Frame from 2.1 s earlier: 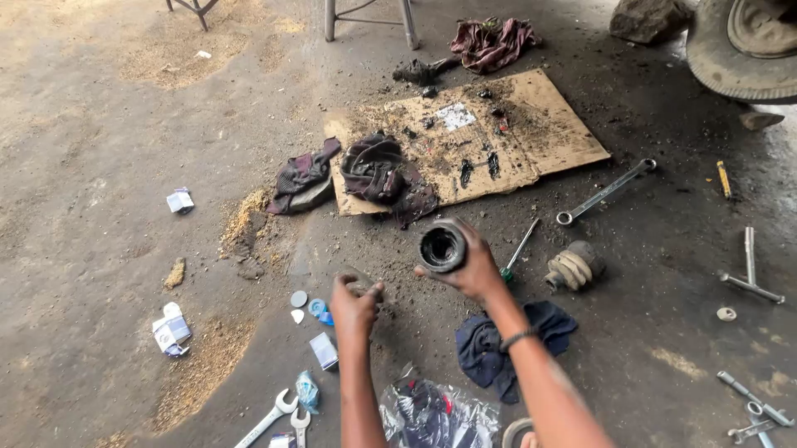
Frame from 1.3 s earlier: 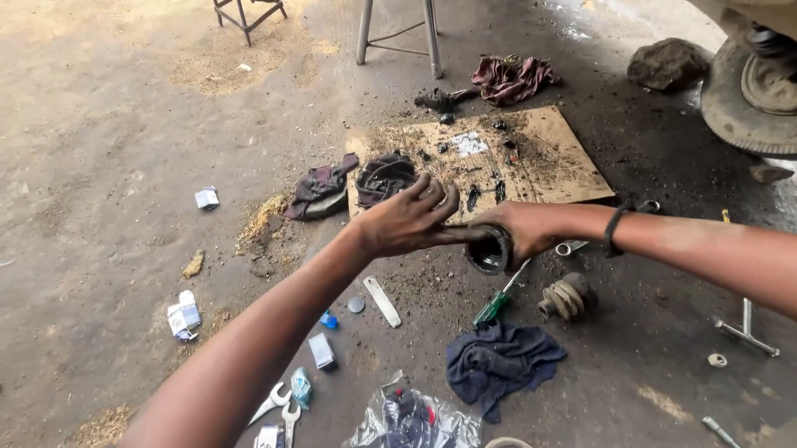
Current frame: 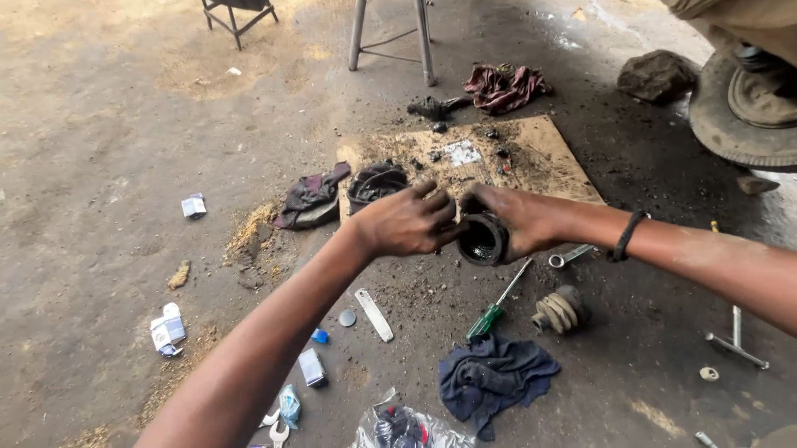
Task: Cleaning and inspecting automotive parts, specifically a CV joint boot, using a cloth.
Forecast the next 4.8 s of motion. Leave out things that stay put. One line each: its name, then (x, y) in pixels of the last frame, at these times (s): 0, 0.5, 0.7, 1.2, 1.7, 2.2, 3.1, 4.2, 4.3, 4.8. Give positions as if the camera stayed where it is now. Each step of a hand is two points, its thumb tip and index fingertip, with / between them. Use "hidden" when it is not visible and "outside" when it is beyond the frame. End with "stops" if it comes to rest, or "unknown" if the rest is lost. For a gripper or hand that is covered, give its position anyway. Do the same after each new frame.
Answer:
black rubber CV joint boot: (482, 239) (474, 217) (467, 225) (468, 208) (455, 190) (459, 179) (459, 216) (471, 245) (476, 249) (478, 243)
left hand: (445, 234)/(466, 221) (442, 226)/(457, 212) (435, 225)/(442, 213) (434, 226)/(447, 203) (477, 218)/(469, 200) (373, 234)/(361, 201) (425, 212)/(464, 193) (440, 246)/(447, 225) stops
right hand: (497, 268)/(467, 191) (471, 238)/(455, 196) (476, 255)/(455, 202) (469, 237)/(447, 191) (458, 206)/(444, 169) (462, 203)/(451, 166) (484, 240)/(449, 213) (501, 272)/(467, 223) (507, 276)/(467, 248) (507, 275)/(469, 234)

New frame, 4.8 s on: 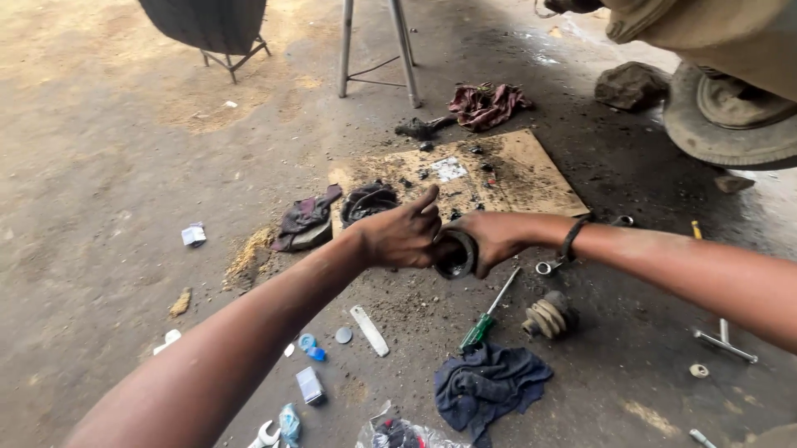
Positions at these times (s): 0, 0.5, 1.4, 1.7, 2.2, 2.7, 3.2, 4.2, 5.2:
black rubber CV joint boot: (455, 253) (453, 247) (448, 233) (445, 230) (444, 228) (445, 221) (445, 231) (455, 232) (453, 222)
left hand: (422, 258)/(428, 237) (426, 258)/(428, 239) (420, 242)/(421, 237) (420, 239)/(423, 241) (428, 258)/(432, 239) (414, 233)/(419, 218) (424, 232)/(429, 231) (432, 235)/(435, 223) (426, 233)/(440, 210)
right hand: (484, 282)/(446, 244) (480, 278)/(439, 237) (458, 256)/(434, 226) (457, 249)/(430, 218) (454, 237)/(426, 209) (457, 245)/(427, 204) (443, 251)/(431, 222) (467, 277)/(435, 222) (452, 246)/(441, 198)

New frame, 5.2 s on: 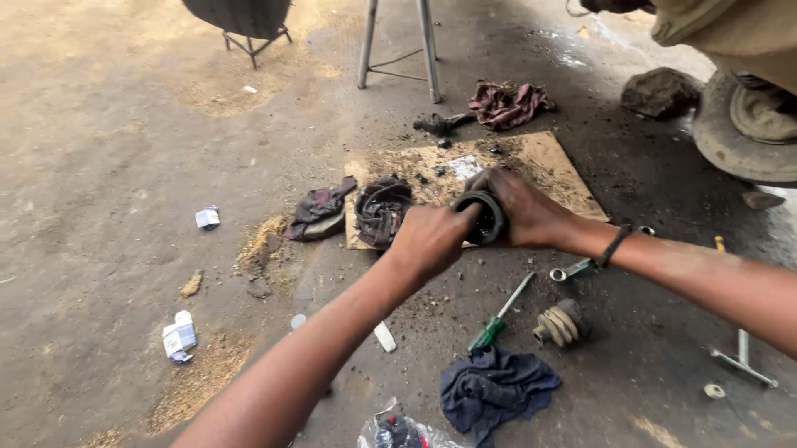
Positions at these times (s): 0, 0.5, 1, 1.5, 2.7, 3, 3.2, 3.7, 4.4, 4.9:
black rubber CV joint boot: (479, 218) (484, 227) (486, 225) (484, 218) (490, 209) (494, 209) (493, 211) (495, 220) (496, 222) (500, 230)
greasy dark maroon rag: (382, 212) (382, 212) (382, 212) (382, 212) (382, 212) (392, 203) (393, 202) (400, 209) stops
left hand: (451, 228)/(466, 205) (456, 222)/(456, 224) (459, 254)/(472, 232) (511, 257)/(503, 235) (393, 237)/(380, 208) (393, 256)/(391, 252) (396, 266)/(395, 264) (389, 250)/(389, 222) (463, 234)/(481, 217) (466, 227)/(463, 213)
right hand: (477, 242)/(470, 193) (471, 254)/(460, 210) (482, 244)/(469, 205) (489, 222)/(476, 190) (490, 231)/(483, 188) (493, 233)/(486, 193) (497, 235)/(486, 199) (498, 247)/(481, 204) (503, 247)/(478, 207) (513, 255)/(484, 219)

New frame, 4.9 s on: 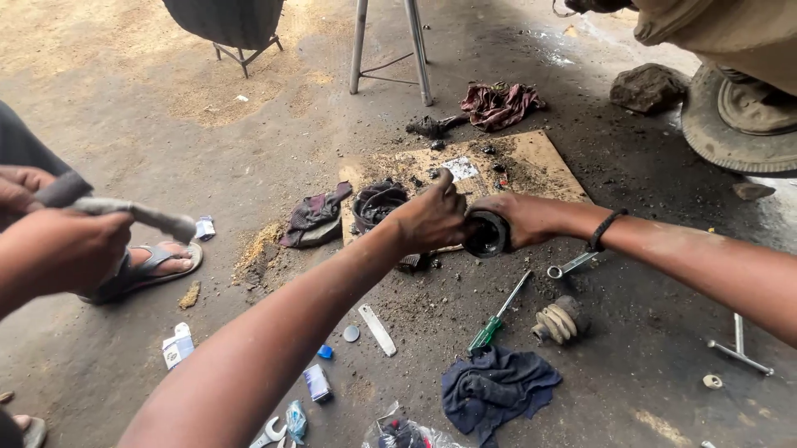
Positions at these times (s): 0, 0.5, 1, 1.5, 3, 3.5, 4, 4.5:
black rubber CV joint boot: (486, 233) (490, 230) (482, 224) (477, 222) (471, 201) (462, 227) (478, 208) (439, 214)
left hand: (451, 230)/(448, 216) (459, 232)/(451, 218) (452, 225)/(444, 223) (444, 224)/(445, 231) (439, 197)/(437, 200) (444, 222)/(435, 214) (441, 204)/(437, 205) (417, 227)/(418, 228)
right hand: (500, 256)/(470, 222) (497, 249)/(470, 214) (508, 230)/(470, 205) (497, 230)/(463, 205) (459, 225)/(455, 179) (466, 259)/(437, 200) (461, 228)/(453, 184) (433, 228)/(427, 195)

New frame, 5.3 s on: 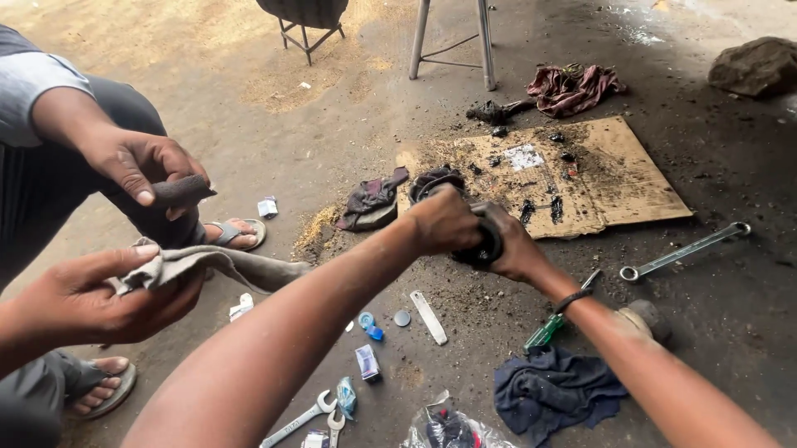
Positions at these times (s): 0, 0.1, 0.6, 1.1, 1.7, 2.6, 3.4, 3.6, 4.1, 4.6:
black rubber CV joint boot: (481, 238) (482, 239) (491, 246) (484, 249) (494, 250) (491, 264) (514, 246) (520, 238) (520, 241) (519, 247)
left hand: (463, 227)/(449, 224) (456, 229)/(454, 217) (464, 255)/(465, 252) (490, 290)/(473, 247) (469, 252)/(466, 251) (500, 295)/(495, 272) (471, 273)/(465, 244) (448, 238)/(443, 208) (429, 255)/(430, 255) (475, 278)/(503, 253)
right hand: (461, 267)/(466, 216) (460, 263)/(470, 213) (470, 268)/(488, 225) (477, 264)/(493, 235) (482, 280)/(491, 230) (485, 280)/(484, 244) (516, 269)/(514, 228) (505, 262)/(519, 224) (505, 265)/(519, 224) (507, 267)/(509, 229)

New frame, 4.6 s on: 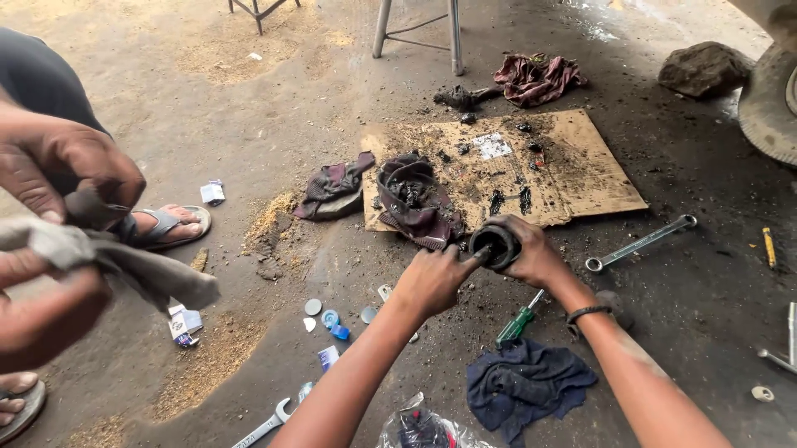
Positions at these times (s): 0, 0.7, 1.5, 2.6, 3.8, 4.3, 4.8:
black rubber CV joint boot: (496, 245) (497, 260) (486, 266) (479, 265) (474, 250) (473, 269) (468, 269)
left hand: (454, 278)/(481, 251) (491, 310)/(500, 271) (461, 278)/(456, 276) (486, 300)/(477, 287) (469, 287)/(468, 266) (463, 295)/(463, 284) (479, 299)/(469, 288)
right hand: (483, 265)/(487, 226) (490, 281)/(493, 238) (478, 283)/(472, 245) (496, 279)/(475, 241) (466, 279)/(471, 220) (469, 279)/(465, 250) (469, 272)/(462, 247)

